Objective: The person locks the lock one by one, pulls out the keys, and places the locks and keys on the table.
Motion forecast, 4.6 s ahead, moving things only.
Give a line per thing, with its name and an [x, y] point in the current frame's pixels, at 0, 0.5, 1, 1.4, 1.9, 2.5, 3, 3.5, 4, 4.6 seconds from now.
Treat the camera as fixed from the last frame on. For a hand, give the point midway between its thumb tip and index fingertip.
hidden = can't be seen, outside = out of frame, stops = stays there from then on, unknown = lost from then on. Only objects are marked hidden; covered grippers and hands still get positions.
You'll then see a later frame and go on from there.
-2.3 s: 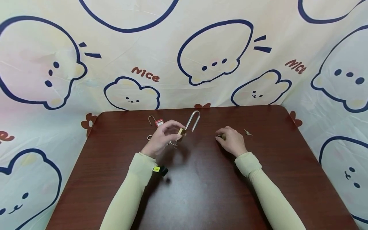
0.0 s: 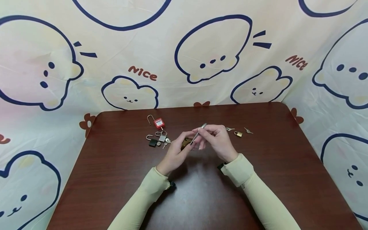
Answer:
large brass padlock: [189, 141] [191, 141] [190, 143] [189, 143] [184, 144] [183, 145] [188, 146] [190, 146] [191, 147] [196, 147]
left hand: [192, 138] [193, 138] [193, 141] [192, 141] [180, 136] [177, 135] [183, 136] [186, 135] [191, 140] [197, 146]

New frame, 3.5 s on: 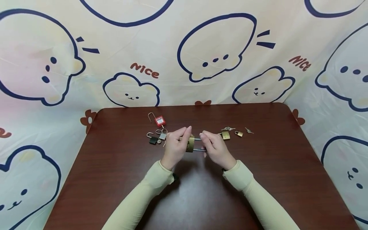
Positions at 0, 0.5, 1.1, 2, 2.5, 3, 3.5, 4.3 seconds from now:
large brass padlock: [191, 144] [192, 146] [197, 146] [195, 136] [195, 137] [187, 131] [192, 135] [192, 136]
large brass padlock's key: hidden hidden [196, 159] [201, 147] [203, 142] [209, 137] [222, 141] [248, 147]
left hand: [187, 134] [192, 139] [198, 145] [192, 133] [191, 134] [184, 128] [187, 131] [188, 132]
right hand: [199, 141] [197, 138] [199, 124] [195, 145] [198, 144] [206, 141] [219, 141] [245, 148]

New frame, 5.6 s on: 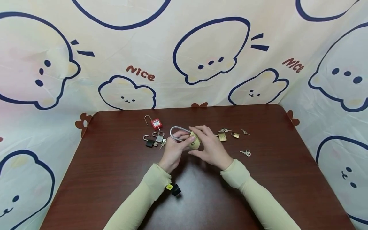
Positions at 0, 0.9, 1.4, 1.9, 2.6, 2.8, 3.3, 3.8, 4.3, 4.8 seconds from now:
large brass padlock: [193, 140] [208, 138] [234, 139] [246, 144] [245, 143] stops
right hand: [186, 140] [202, 137] [228, 139] [241, 143] [240, 142] [240, 142] [239, 142] [239, 142] [238, 142] [235, 141]

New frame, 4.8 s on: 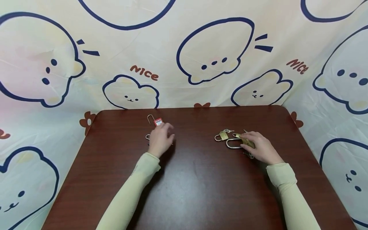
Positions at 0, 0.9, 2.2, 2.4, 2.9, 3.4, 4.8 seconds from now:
small silver padlock: [162, 136] [163, 135] [164, 142] [164, 142] [161, 136] [166, 141] [193, 149]
silver padlock's keys: [168, 141] [170, 139] [168, 146] [166, 152] [162, 148] [165, 152] hidden
red padlock with key: [159, 122] [159, 122] [166, 133] [166, 135] [168, 138] [170, 143] [166, 141]
left hand: [171, 133] [164, 135] [163, 142] [161, 141] [159, 136] [163, 141] [190, 147]
right hand: [237, 141] [231, 143] [228, 144] [228, 144] [225, 144] [214, 143] [191, 144]

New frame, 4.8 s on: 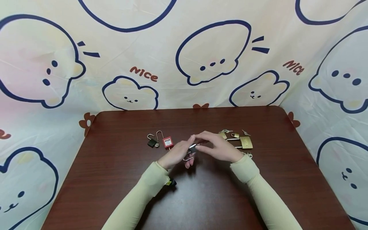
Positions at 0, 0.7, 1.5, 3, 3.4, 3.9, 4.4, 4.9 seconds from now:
small silver padlock: [193, 149] [199, 139] [201, 138] [200, 139] [198, 141] [197, 141] stops
left hand: [190, 147] [190, 138] [189, 140] [188, 135] [188, 135] [190, 138] [193, 134] [196, 138]
right hand: [191, 143] [195, 139] [198, 136] [196, 139] [195, 141] [194, 142] [192, 140] [193, 138]

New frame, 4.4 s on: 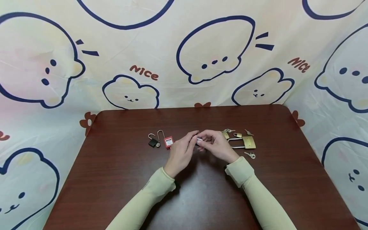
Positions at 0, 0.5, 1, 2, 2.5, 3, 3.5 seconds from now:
right hand: [193, 140] [195, 138] [194, 132] [199, 139] [197, 140] [198, 140] [201, 143]

